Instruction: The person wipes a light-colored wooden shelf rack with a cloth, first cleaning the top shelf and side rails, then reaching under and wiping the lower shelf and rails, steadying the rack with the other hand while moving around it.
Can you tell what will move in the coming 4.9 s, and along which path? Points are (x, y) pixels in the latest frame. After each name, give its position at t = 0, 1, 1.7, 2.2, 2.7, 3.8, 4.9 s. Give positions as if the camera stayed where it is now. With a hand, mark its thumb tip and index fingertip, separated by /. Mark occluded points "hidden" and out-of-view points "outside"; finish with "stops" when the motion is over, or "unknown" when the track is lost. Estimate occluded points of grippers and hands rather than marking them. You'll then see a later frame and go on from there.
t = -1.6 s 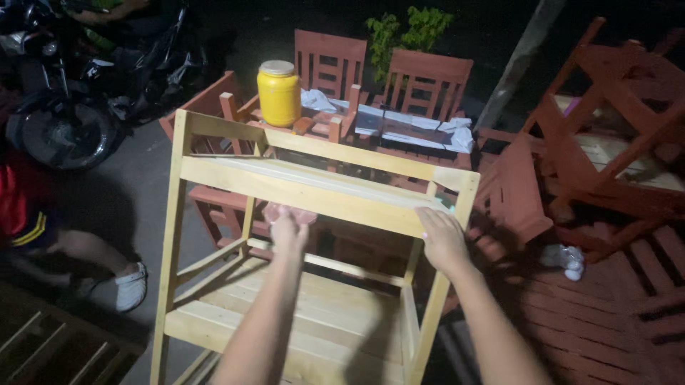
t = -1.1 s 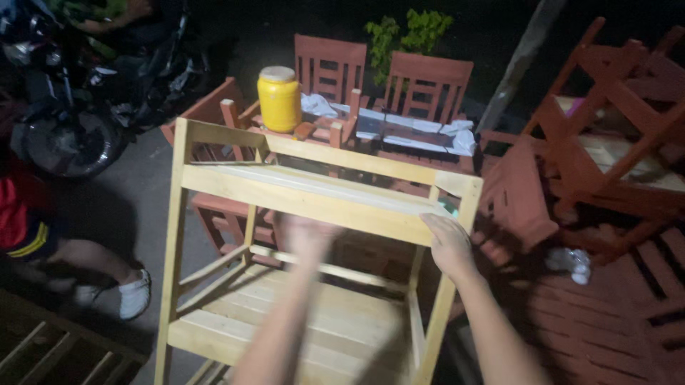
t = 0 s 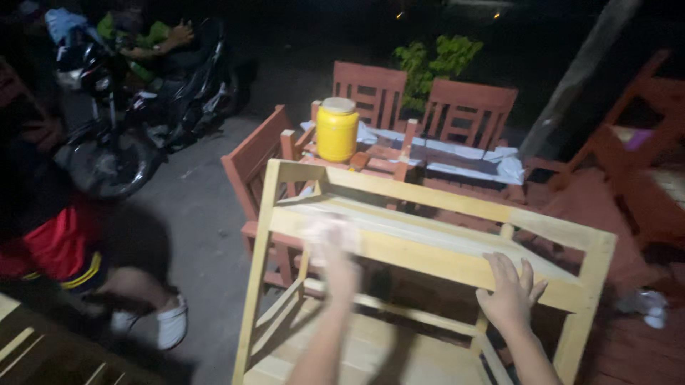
pale pink wiping cloth: (332, 234) (316, 234) (391, 241) (434, 251) (545, 270) outside outside
left hand: (343, 259)/(335, 224) (339, 260)/(335, 230) (415, 268)/(418, 246) (438, 278)/(456, 255) (554, 305)/(569, 284) outside/(561, 369) outside
right hand: (482, 294)/(490, 257) (565, 316)/(571, 301) (548, 326)/(575, 293) (550, 322)/(576, 295) (578, 345)/(548, 342) (583, 356)/(541, 345) (602, 382)/(550, 363)

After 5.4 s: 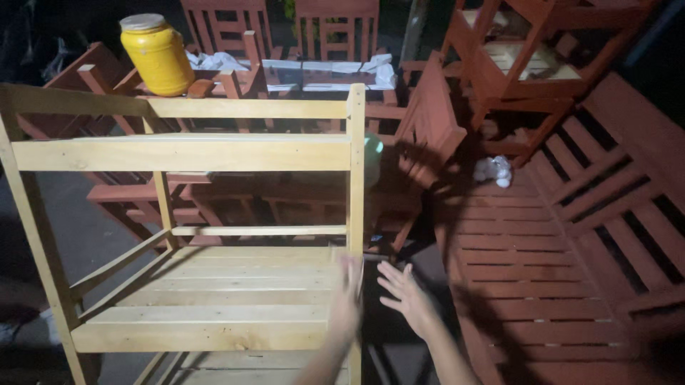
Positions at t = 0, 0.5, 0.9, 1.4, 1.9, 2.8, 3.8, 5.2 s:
pale pink wiping cloth: (349, 273) (354, 288) (343, 104) (342, 99) (344, 252) (66, 344) (78, 279) (53, 219)
left hand: (356, 288)/(356, 252) (365, 309)/(377, 281) (365, 141)/(367, 121) (362, 113)/(363, 83) (359, 270)/(367, 247) (94, 347)/(85, 325) (104, 278)/(109, 257) (70, 228)/(61, 204)
right hand: (411, 268)/(385, 265) (409, 301)/(385, 296) (420, 234)/(394, 240) (423, 200)/(397, 205) (398, 197)/(376, 199) (160, 325)/(169, 307) (144, 217)/(143, 179) (126, 240)/(130, 203)

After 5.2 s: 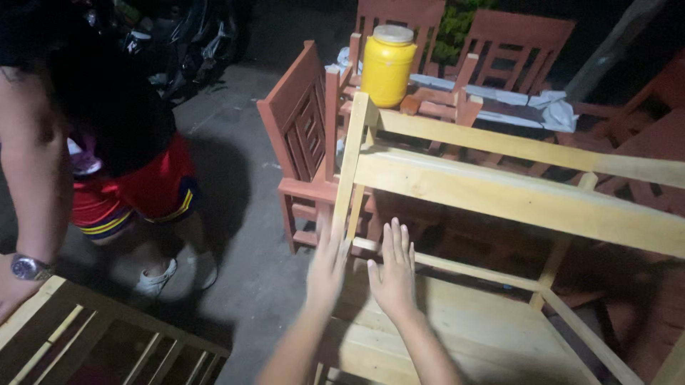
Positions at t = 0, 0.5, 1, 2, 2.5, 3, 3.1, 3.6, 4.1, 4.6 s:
pale pink wiping cloth: (330, 230) (353, 94) (313, 280) (321, 292) (321, 299) (313, 317) (305, 355) (305, 375) (313, 360) (317, 344)
left hand: (346, 244)/(338, 215) (372, 96)/(365, 68) (328, 289)/(316, 266) (330, 311)/(325, 286) (335, 325)/(327, 302) (327, 351)/(321, 329) (325, 375)/(321, 355) outside/(318, 376) (327, 369)/(325, 355) (328, 357)/(330, 344)
right hand: (370, 262)/(388, 224) (389, 225)/(408, 181) (346, 308)/(348, 271) (354, 371)/(364, 336) (357, 368)/(368, 332) outside outside outside outside/(337, 363) (322, 382)/(315, 366)

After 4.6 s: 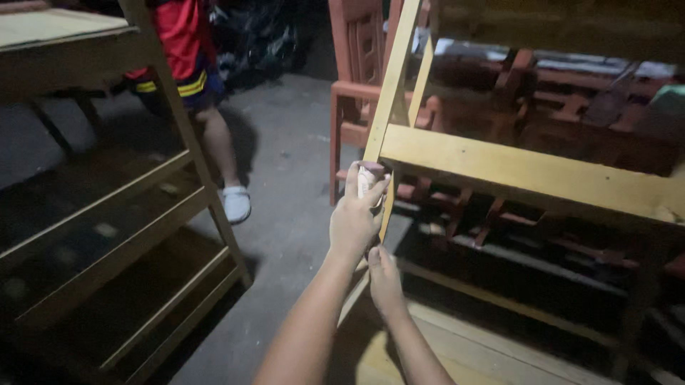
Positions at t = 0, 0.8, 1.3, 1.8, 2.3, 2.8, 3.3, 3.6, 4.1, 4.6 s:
pale pink wiping cloth: (370, 182) (337, 291) (339, 292) (367, 177) (351, 213) (313, 361) (339, 252) (306, 364) outside (328, 314)
left hand: (382, 206)/(388, 178) (353, 318)/(354, 292) (353, 316)/(356, 295) (389, 191)/(391, 167) (366, 233)/(363, 196) (327, 374)/(321, 340) (347, 266)/(343, 237) (312, 367)/(310, 340) outside/(302, 362) (339, 343)/(354, 316)
right hand: (372, 241)/(361, 239) (375, 255)/(374, 233) (370, 259)/(370, 237) (401, 255)/(398, 231) (379, 268)/(381, 242) (352, 295)/(344, 272) (342, 307)/(335, 290) (346, 308)/(342, 285) (340, 319)/(337, 298) (353, 339)/(349, 327)

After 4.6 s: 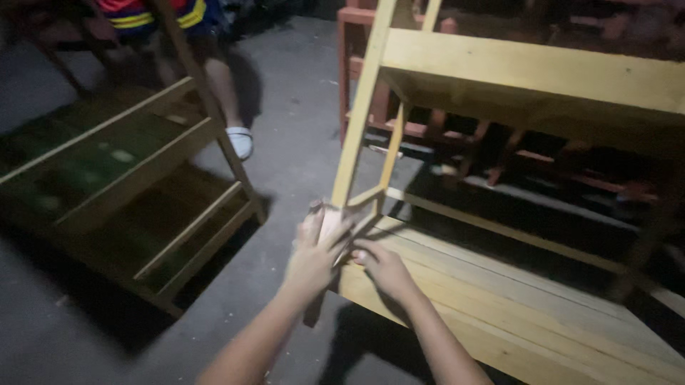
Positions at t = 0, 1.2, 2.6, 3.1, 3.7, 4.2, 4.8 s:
pale pink wiping cloth: (332, 226) (344, 140) (661, 75) outside (663, 63) (525, 55) (512, 54)
left hand: (342, 251)/(356, 227) (359, 170)/(364, 142) outside outside outside (599, 71)/(601, 36) (568, 76)/(580, 51)
right hand: (356, 249)/(352, 241) (367, 252)/(361, 235) outside outside outside (621, 125)/outside (591, 122)/(637, 57)

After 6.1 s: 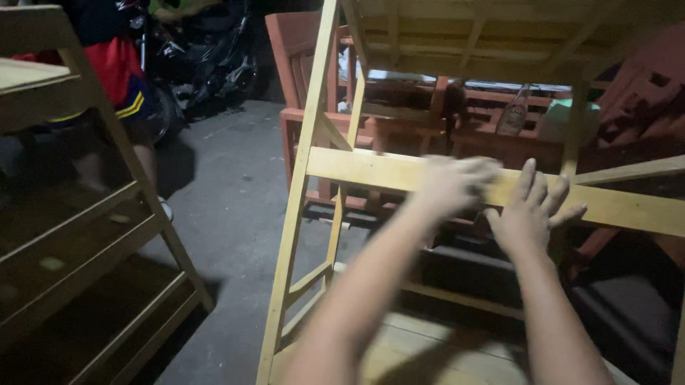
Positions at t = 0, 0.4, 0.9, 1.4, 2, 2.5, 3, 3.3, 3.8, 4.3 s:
pale pink wiping cloth: (455, 173) (418, 166) (347, 146) (341, 144) (561, 177) (667, 193) (492, 174) (600, 187) (626, 182) (675, 197)
left hand: (481, 195)/(505, 170) (447, 178)/(448, 154) (367, 152)/(365, 127) (361, 143)/(363, 130) (561, 211)/(598, 186) outside (523, 207)/(523, 196) (609, 202)/(654, 186) (637, 232)/outside outside
right hand: (482, 209)/(536, 156) (478, 207)/(527, 160) (496, 211)/(522, 165) (603, 239)/outside outside outside (678, 249)/outside (679, 254)/outside (654, 244)/outside (677, 232)/outside

